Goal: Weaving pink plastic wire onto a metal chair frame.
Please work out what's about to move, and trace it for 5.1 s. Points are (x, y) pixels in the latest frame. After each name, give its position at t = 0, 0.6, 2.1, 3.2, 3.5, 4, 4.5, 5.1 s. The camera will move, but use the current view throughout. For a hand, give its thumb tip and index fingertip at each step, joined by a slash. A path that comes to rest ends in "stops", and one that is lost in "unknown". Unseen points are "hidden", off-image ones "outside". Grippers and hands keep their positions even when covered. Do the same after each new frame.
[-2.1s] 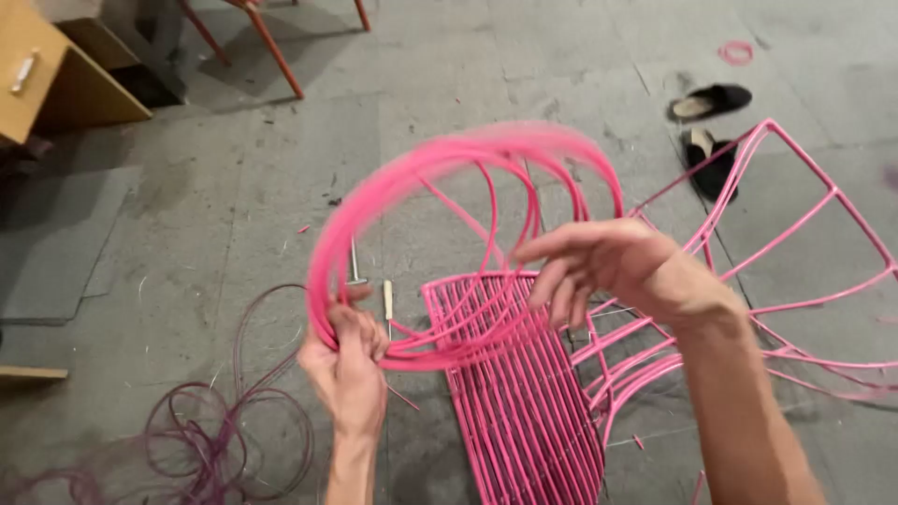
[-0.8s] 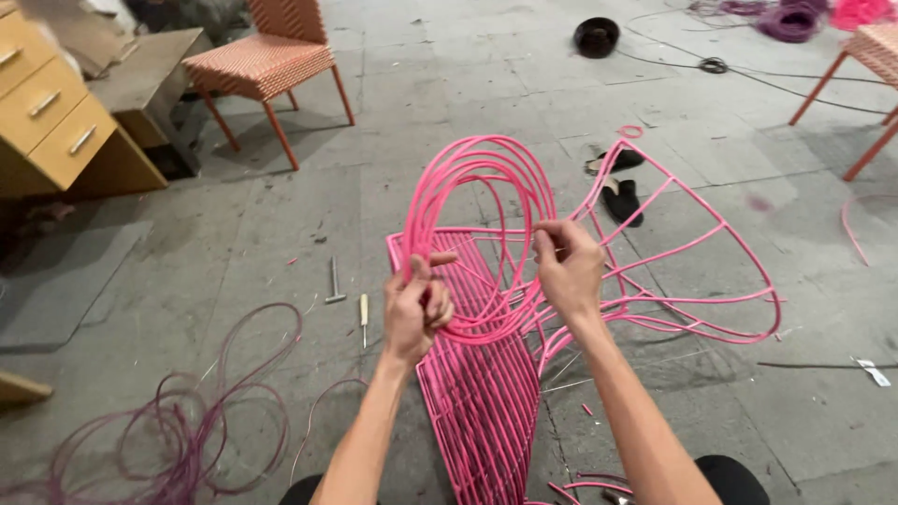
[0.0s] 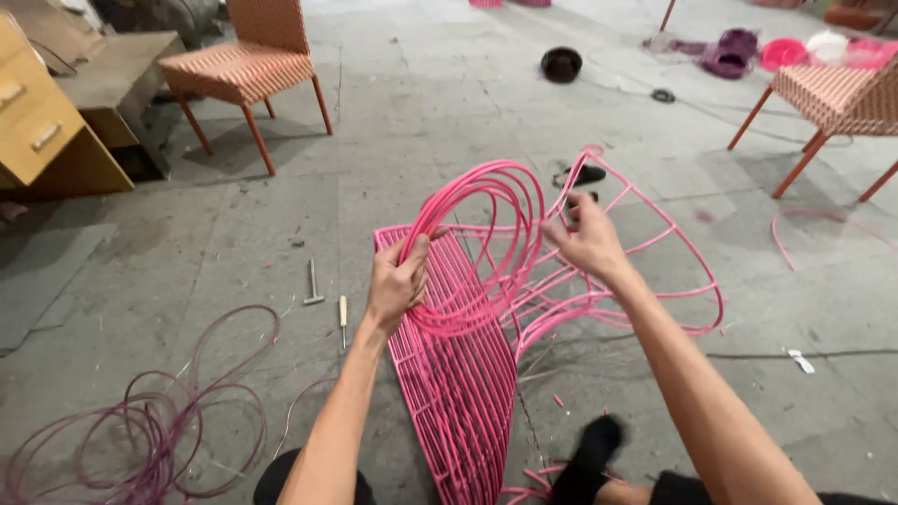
coil of pink plastic wire: (473, 245) (479, 250) (335, 266) (297, 256) (378, 278) (398, 317) (378, 341) (376, 374)
left hand: (423, 241)/(445, 237) (399, 209)/(409, 208) (165, 290)/(192, 281) (182, 50)/(195, 56) (386, 175)/(390, 173) (329, 253)/(338, 262) (308, 254)/(339, 293) (204, 392)/(209, 384)
right hand: (548, 223)/(575, 194) (560, 238)/(540, 240) (716, 274)/(710, 280) (439, 270)/(422, 251) (480, 181)/(448, 189) (597, 133)/(590, 132) (432, 301)/(429, 279) (466, 280)/(468, 278)

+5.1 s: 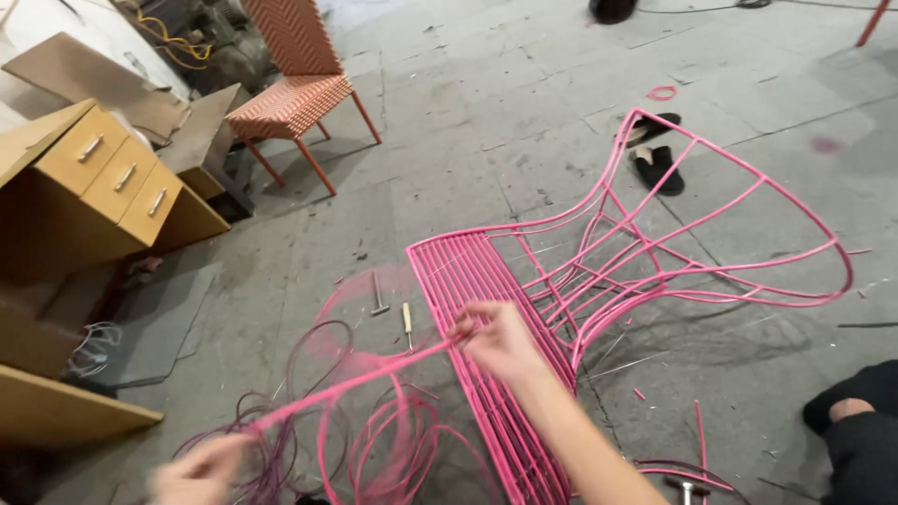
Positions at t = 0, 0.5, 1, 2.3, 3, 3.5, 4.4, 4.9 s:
coil of pink plastic wire: (390, 421) (344, 411) (287, 444) (341, 372) (392, 413) (384, 432) (459, 432) (398, 492)
pink metal chair frame: (575, 288) (575, 288) (575, 288) (575, 288) (571, 310) (557, 298) (566, 238) (555, 282)
right hand: (473, 309)/(476, 306) (634, 205)/(644, 203) (634, 294)/(621, 277) (503, 403)/(489, 400) (585, 382)/(568, 388) (586, 379)/(570, 382) (614, 286)/(612, 280) (530, 336)/(532, 327)

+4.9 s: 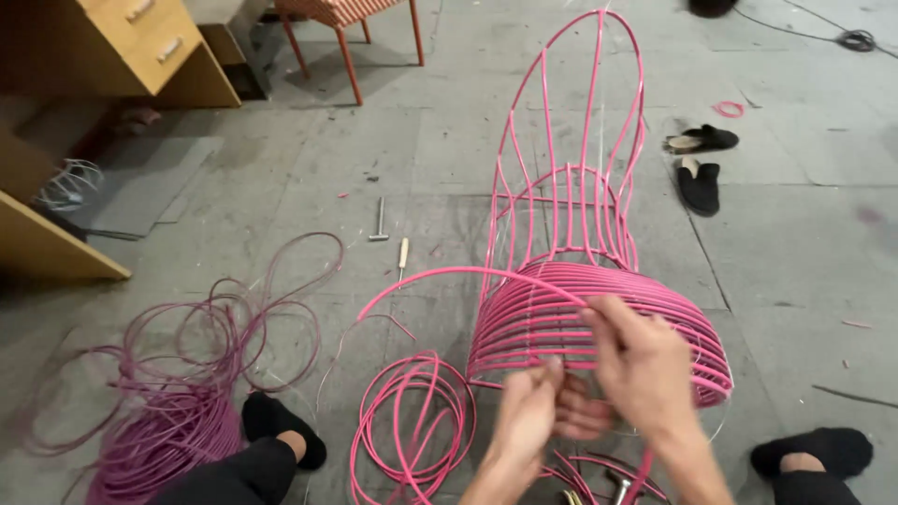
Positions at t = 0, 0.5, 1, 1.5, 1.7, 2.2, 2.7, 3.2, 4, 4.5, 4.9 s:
coil of pink plastic wire: (415, 424) (387, 398) (443, 378) (449, 372) (446, 371) (438, 368) (528, 250) (622, 351) (762, 458) (735, 487) (744, 457)
left hand: (536, 355)/(560, 367) (445, 250)/(454, 247) (453, 295)/(456, 293) (456, 302)/(458, 294) (455, 295)/(455, 285) (452, 288)/(461, 283) (463, 293)/(471, 289) (583, 247)/(581, 247) (591, 268)/(585, 273) (533, 284)/(528, 284) (579, 282)/(571, 283)
right hand: (591, 313)/(594, 304) (692, 249)/(682, 258) (526, 207)/(529, 206) (533, 227)/(527, 222) (526, 228)/(522, 224) (539, 227)/(533, 224) (595, 242)/(584, 234) (602, 260)/(594, 257) (757, 350)/(744, 352) (689, 372)/(681, 356) (685, 366)/(676, 355)

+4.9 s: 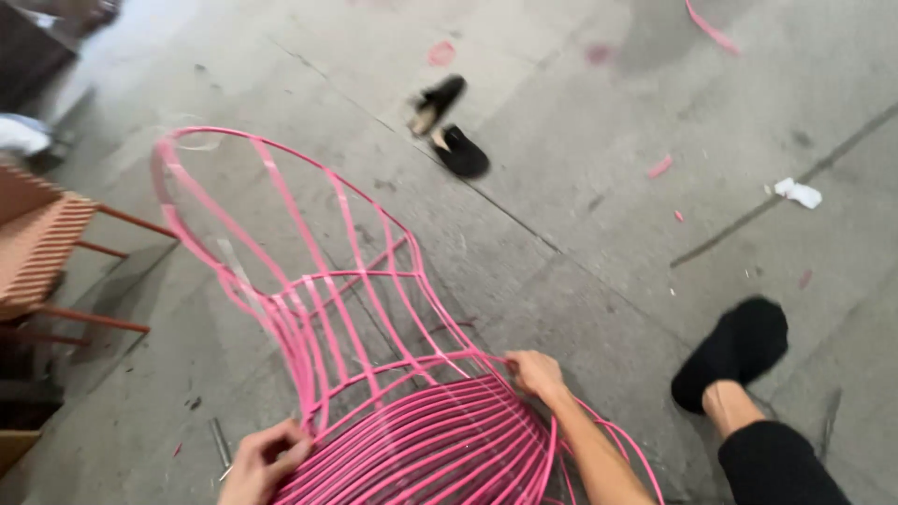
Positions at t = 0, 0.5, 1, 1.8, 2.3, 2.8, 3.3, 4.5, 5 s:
coil of pink plastic wire: (596, 456) (571, 428) outside outside outside outside outside outside outside
left hand: (307, 449)/(303, 455) (286, 421)/(284, 423) outside outside outside outside outside outside outside
right hand: (516, 376)/(503, 368) (505, 331)/(501, 329) outside unknown

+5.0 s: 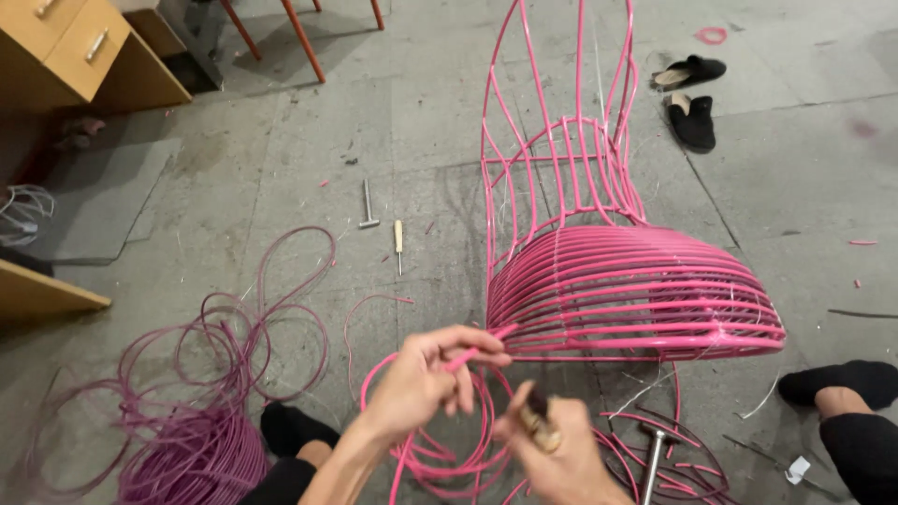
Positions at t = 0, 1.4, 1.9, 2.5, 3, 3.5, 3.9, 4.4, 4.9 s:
coil of pink plastic wire: (442, 428) (422, 406) (454, 296) (437, 317) (407, 316) (423, 366) (414, 379) (437, 384) (435, 394)
cutters with yellow handles: (537, 421) (525, 368) (664, 102) (793, 46) (496, 341) (532, 395) (529, 436) (544, 422) (553, 409)
left hand: (464, 382)/(502, 349) (443, 245)/(470, 240) (536, 330)/(537, 351) (432, 300)/(447, 324) (329, 199)/(346, 222) (279, 150)/(270, 166) (199, 156)/(201, 177) (378, 226)/(338, 219) (508, 430)/(507, 427)
right hand: (498, 428)/(508, 430) (493, 351)/(485, 371) (633, 52)/(612, 92) outside (465, 334)/(465, 356) (499, 399)/(500, 415) (501, 442)/(510, 451) (511, 431)/(520, 438) (528, 417)/(528, 413)

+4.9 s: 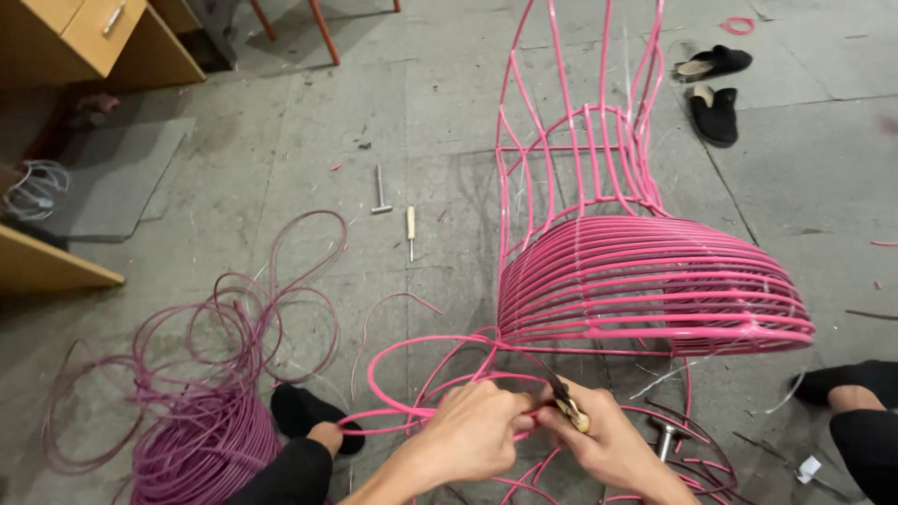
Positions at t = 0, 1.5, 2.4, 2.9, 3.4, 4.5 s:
coil of pink plastic wire: (449, 386) (491, 380) (472, 374) (462, 403) (432, 409) (429, 378)
cutters with yellow handles: (568, 405) (550, 431) (537, 418) (565, 424) (498, 350) (482, 315)
left hand: (522, 425)/(522, 421) (469, 400)/(462, 421) (460, 400)/(455, 417) (448, 368)/(442, 387) (449, 357)/(449, 374) (310, 246)/(323, 260)
right hand: (542, 412)/(542, 408) (531, 434)/(535, 449) (515, 418)/(518, 425) (537, 424)/(550, 414) (478, 355)/(481, 333) (459, 313)/(443, 321)

